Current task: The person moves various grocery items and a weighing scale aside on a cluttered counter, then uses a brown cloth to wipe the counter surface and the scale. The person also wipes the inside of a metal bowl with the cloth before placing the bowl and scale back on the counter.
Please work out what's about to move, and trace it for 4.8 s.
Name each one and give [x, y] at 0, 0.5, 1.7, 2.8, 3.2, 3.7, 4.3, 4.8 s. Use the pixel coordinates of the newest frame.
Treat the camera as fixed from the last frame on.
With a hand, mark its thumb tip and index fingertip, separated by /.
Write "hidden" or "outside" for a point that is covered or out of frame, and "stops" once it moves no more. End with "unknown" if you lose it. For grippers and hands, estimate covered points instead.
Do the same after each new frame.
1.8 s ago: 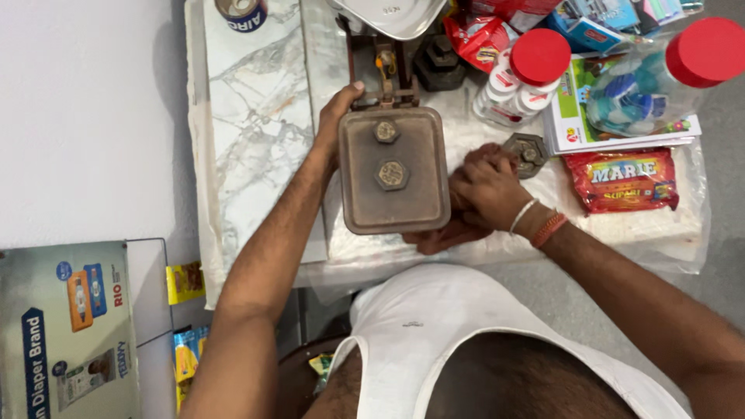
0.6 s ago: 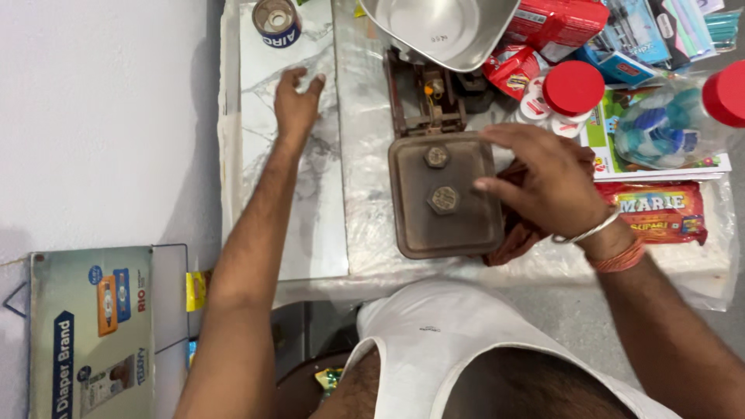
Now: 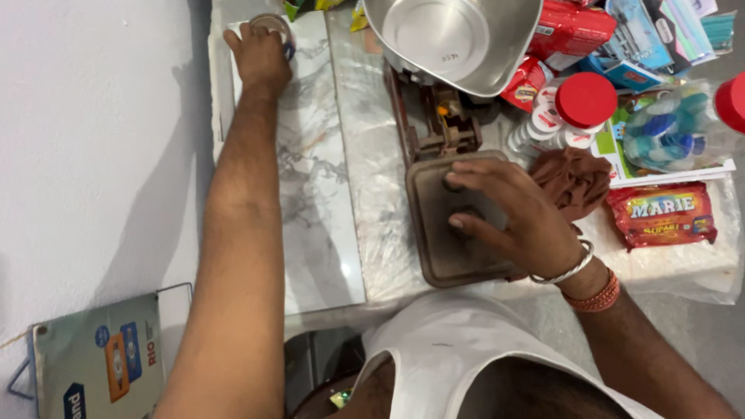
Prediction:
brown cloth: [568, 183] [568, 183] [513, 256] outside [633, 299] [594, 281] [596, 341] [572, 335]
rusty balance weighing scale: [454, 165] [454, 165] [454, 165] [454, 165] [454, 165] [454, 165] [454, 165] [367, 196]
round blue-labelled tape roll: [271, 35] [280, 50] [530, 265] [521, 201] [461, 176] [503, 204] [461, 216] [461, 216]
left hand: [273, 59]/[272, 44] [295, 75]/[291, 68] [505, 266]/[496, 263] [505, 222]/[509, 222] [473, 188]/[474, 186] [491, 209]/[498, 192] [425, 302]/[380, 295] [350, 332]/[383, 285]
right hand: [456, 226]/[450, 180] [473, 213]/[479, 171] [538, 208]/[535, 202] outside [622, 228]/[626, 212] [509, 248]/[518, 243] [527, 304]/[533, 291] [512, 314]/[516, 298]

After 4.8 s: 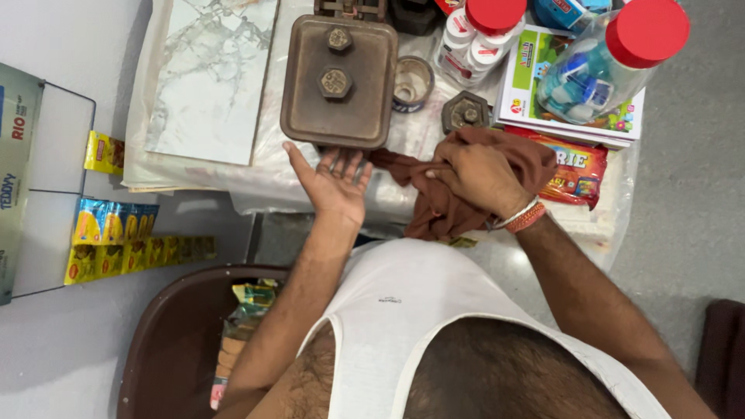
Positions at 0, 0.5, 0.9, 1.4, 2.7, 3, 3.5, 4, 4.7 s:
brown cloth: [471, 186] [481, 190] [548, 92] [234, 29] outside outside outside outside outside
rusty balance weighing scale: [340, 52] [335, 48] [453, 26] stops
left hand: [289, 148]/[338, 147] [281, 141]/[334, 144] [298, 150]/[324, 152] [210, 30]/outside outside outside outside outside outside
right hand: [432, 173]/[441, 164] [482, 166]/[488, 158] [680, 20]/[645, 1] outside [299, 37]/outside [311, 40]/outside [312, 35]/outside [312, 28]/outside [319, 5]/outside

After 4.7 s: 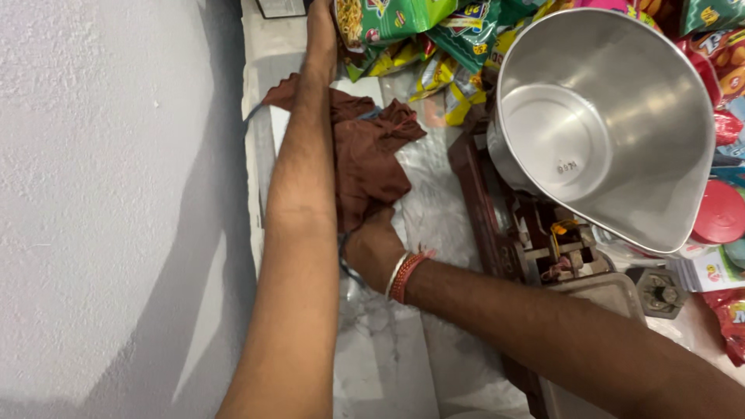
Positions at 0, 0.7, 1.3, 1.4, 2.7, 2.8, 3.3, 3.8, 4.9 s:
brown cloth: [363, 151] [363, 151] [363, 151] [363, 151] [289, 72] [270, 76] [287, 91] [245, 113] [246, 364]
left hand: outside/[348, 3] [284, 20]/[267, 1] [296, 45]/[272, 22] [328, 90]/[318, 77] [314, 63]/[308, 47] [287, 62]/[279, 51] [312, 84]/[304, 66] [245, 108]/[224, 104] [283, 336]/[240, 334]
right hand: [371, 257]/[370, 244] [387, 277]/[379, 245] [383, 282]/[377, 248] [381, 283]/[374, 248] [381, 282]/[361, 224] [380, 284]/[358, 221] [377, 287]/[355, 226] [369, 304]/[348, 244] [332, 328]/[281, 297]

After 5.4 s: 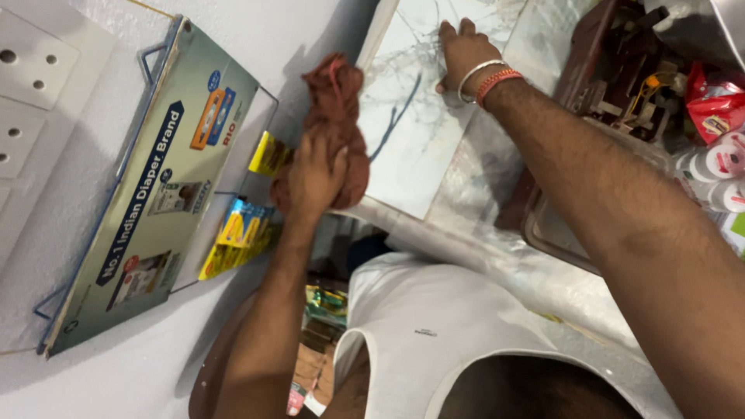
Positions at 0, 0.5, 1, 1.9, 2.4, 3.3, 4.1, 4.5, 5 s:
brown cloth: [329, 140] [377, 197] [327, 160] [361, 142] outside outside [524, 46] [418, 172] [409, 219]
left hand: [346, 153]/[325, 129] [400, 216]/[396, 191] [349, 183]/[340, 152] [375, 148]/[370, 110] outside outside [518, 92]/[541, 65] [419, 205]/[436, 172] [439, 259]/[440, 227]
right hand: [440, 90]/[446, 23] [407, 106]/[410, 32] [439, 129]/[469, 45] [443, 148]/[454, 105] [473, 126]/[503, 68] [497, 83]/[511, 50] [485, 125]/[493, 116] [496, 162]/[543, 93] [490, 232]/[521, 152]

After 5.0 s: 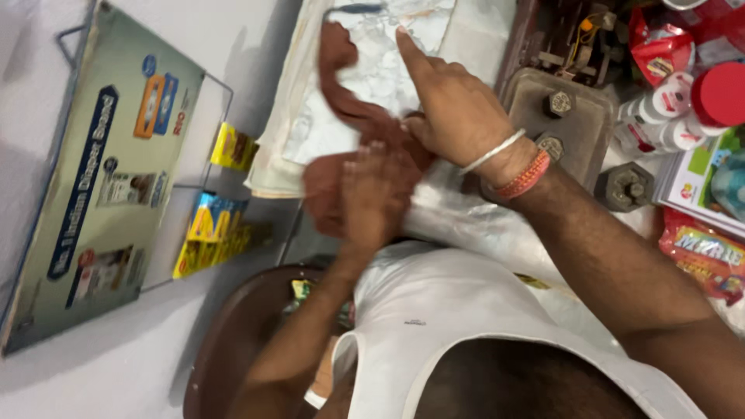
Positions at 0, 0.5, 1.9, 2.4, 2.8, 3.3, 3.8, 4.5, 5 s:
brown cloth: [363, 163] [394, 161] [356, 94] [342, 109] [381, 42] [531, 0] [728, 91] [679, 97] outside
left hand: [393, 191]/[385, 154] [430, 208]/[430, 171] [354, 126]/[356, 97] [362, 120]/[348, 99] [381, 88]/[384, 56] [523, 27]/outside [535, 102]/[528, 65] [559, 86]/[554, 23] outside
right hand: [412, 129]/[409, 31] [429, 142]/[429, 61] [489, 42]/outside [492, 88]/[498, 26] [510, 95]/outside [474, 129]/[522, 20] [718, 97]/outside [668, 103]/[704, 76] outside

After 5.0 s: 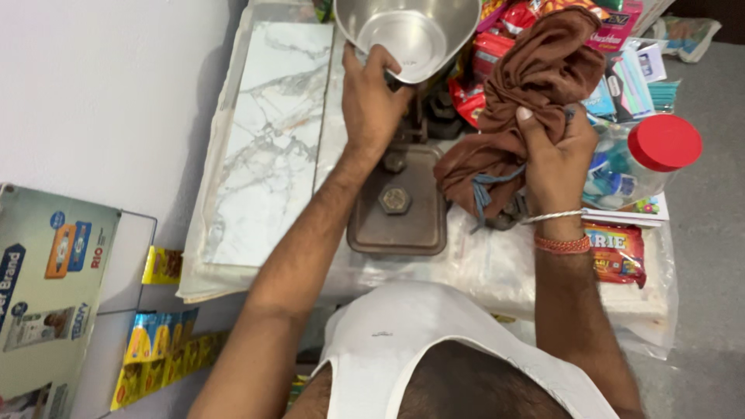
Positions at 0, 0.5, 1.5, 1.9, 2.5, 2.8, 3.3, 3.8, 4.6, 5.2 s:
brown cloth: [524, 111] [449, 60] [415, 84] outside outside [379, 63] [408, 5] outside outside outside
steel scale bowl: [407, 33] [468, 14] outside [402, 19] [396, 25] outside outside [402, 3] [388, 25] [413, 5]
left hand: [415, 85]/[387, 61] [421, 84]/[397, 78] outside outside outside outside [348, 9]/outside [350, 2]/outside outside outside
right hand: [523, 112]/[537, 94] [466, 125]/[485, 62] [397, 54]/[392, 9] [425, 22]/outside outside [372, 35]/[363, 5] [396, 50]/[397, 26] [400, 22]/outside outside [378, 20]/outside

